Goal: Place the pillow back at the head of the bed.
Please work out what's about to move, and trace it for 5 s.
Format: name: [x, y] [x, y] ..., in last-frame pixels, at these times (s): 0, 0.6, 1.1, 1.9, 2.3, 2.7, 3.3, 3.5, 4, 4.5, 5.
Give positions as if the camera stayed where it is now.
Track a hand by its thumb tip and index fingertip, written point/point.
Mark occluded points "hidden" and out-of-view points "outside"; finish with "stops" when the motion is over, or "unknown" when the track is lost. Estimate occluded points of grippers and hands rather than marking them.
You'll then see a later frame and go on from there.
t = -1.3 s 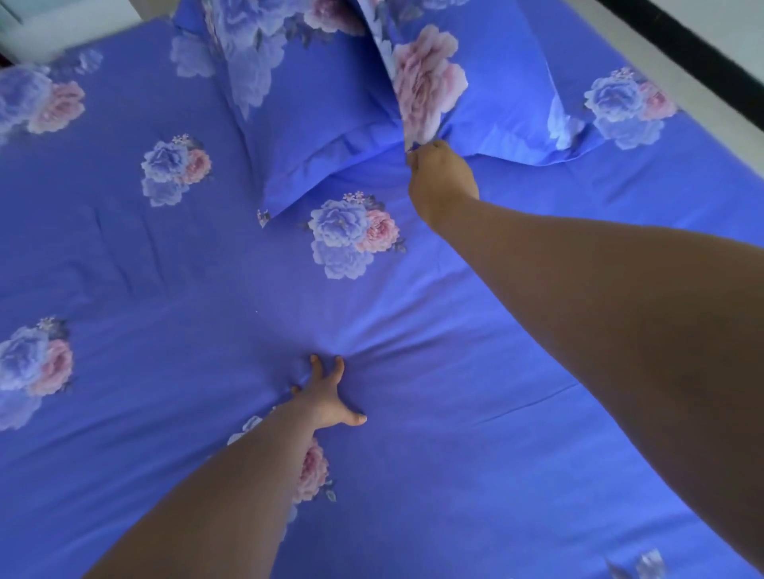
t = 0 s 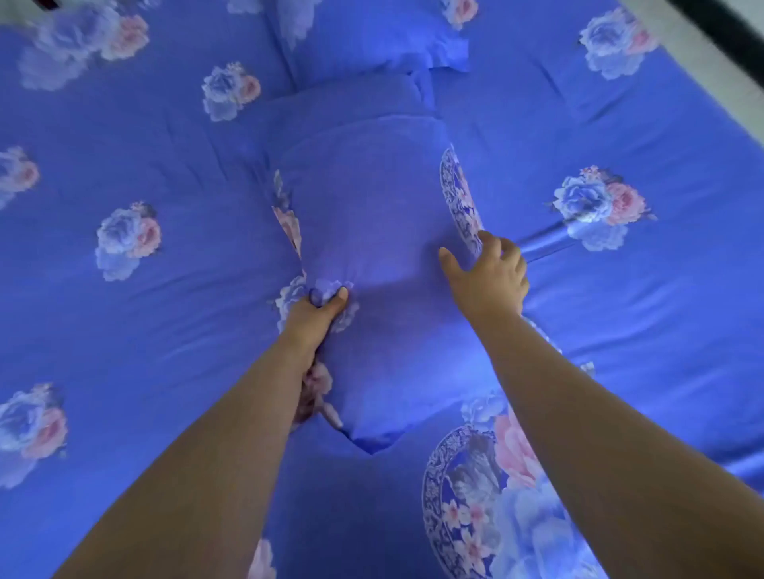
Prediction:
blue floral pillow: [382, 263] [175, 425] outside [4, 521] outside outside stops
blue pillow with large flowers: [364, 30] [364, 30] [364, 30] [364, 30] [364, 30] [364, 30] [364, 30] [364, 30] [364, 30] [381, 67] [379, 76]
left hand: [346, 291]/[343, 302] outside outside outside outside outside [331, 300]/[308, 261] [347, 260]/[315, 220] stops
right hand: [443, 253]/[484, 239] [129, 492]/[151, 487] outside outside outside [76, 459]/[99, 442] [370, 297]/[370, 269] [382, 244]/[382, 229] [343, 142]/[344, 143] [321, 103]/[327, 109] [354, 142]/[355, 146]

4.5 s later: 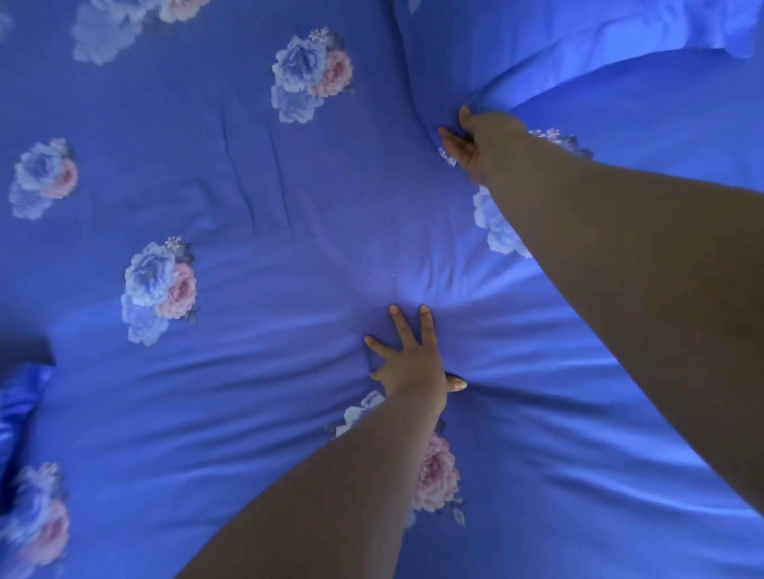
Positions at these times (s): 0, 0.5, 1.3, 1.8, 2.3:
blue pillow with large flowers: [549, 36] [542, 49] [485, 275] [385, 487] [121, 575]
left hand: [462, 378]/[420, 304] [460, 378]/[420, 305] outside/[408, 552] outside outside
right hand: [456, 114]/[460, 122] [506, 195]/[502, 196] outside outside outside

